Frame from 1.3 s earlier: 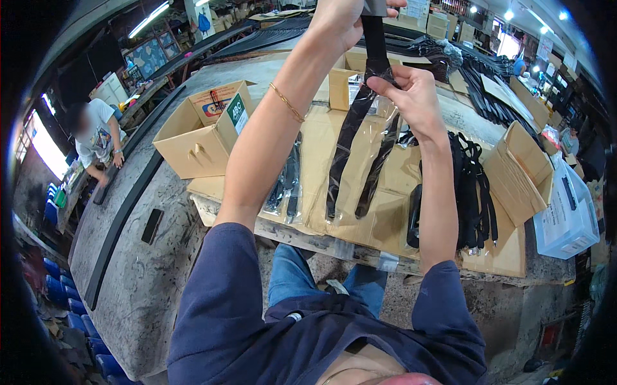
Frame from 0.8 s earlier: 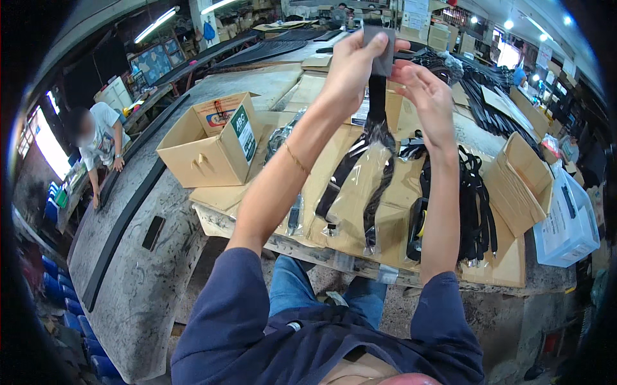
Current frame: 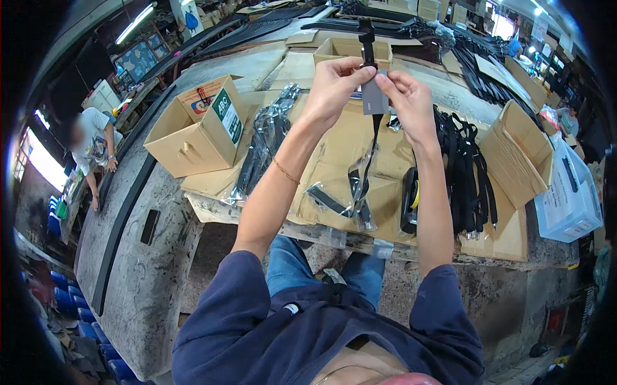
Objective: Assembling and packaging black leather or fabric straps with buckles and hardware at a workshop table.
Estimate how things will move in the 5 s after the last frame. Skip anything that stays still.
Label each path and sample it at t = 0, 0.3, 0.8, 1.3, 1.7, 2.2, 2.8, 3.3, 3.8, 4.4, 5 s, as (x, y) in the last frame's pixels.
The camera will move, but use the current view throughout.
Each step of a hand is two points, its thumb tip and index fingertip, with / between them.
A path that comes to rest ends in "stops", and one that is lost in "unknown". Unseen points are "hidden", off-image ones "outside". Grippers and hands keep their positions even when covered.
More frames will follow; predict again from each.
black suspenders with grey tag and clear sleeve: (375, 130) (388, 144) (394, 162) (389, 166) (379, 163) (382, 165) (394, 168) (397, 167) (391, 173) (357, 189) (350, 187)
piece of clear tape: (383, 248) (383, 248) (383, 248) (383, 248) (383, 248) (382, 246) (388, 239) (392, 225) (349, 219) (293, 209) (282, 198)
left hand: (372, 71)/(375, 73) (381, 81)/(381, 84) (379, 86)/(385, 82) (357, 210)/(356, 206) (375, 262)/(385, 252) (376, 256)/(383, 249) (381, 239)/(376, 232) (383, 219)/(383, 220) (246, 157)/(246, 155) (300, 207)/(296, 205) (292, 199)/(289, 190)
right hand: (379, 79)/(374, 79) (385, 90)/(381, 85) (391, 107)/(384, 98) (406, 91)/(403, 83) (392, 80)/(392, 72) (400, 89)/(399, 82) (400, 95)/(400, 88) (404, 97)/(404, 90) (391, 113)/(388, 106) (350, 185)/(348, 178) (342, 199)/(341, 193)

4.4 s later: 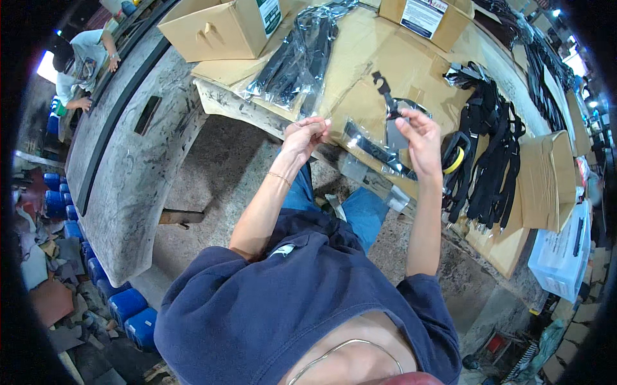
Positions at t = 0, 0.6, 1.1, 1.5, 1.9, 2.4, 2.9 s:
black suspenders with grey tag and clear sleeve: (403, 130) (393, 123) (385, 132) stops
piece of clear tape: (322, 125) (310, 104) (336, 113) (339, 117) (339, 120) (339, 121) hidden
left hand: (327, 124)/(323, 120) (322, 112)/(321, 101) (343, 118)/(344, 119) (344, 129)/(346, 130) (341, 127)/(343, 128) (341, 128)/(342, 131) (337, 123)/(334, 138)
right hand: (397, 123)/(398, 114) (379, 133)/(381, 126) (358, 129)/(358, 124) (356, 128)/(356, 122) (353, 131)/(354, 126) (352, 133)/(352, 128) (363, 129)/(361, 122)

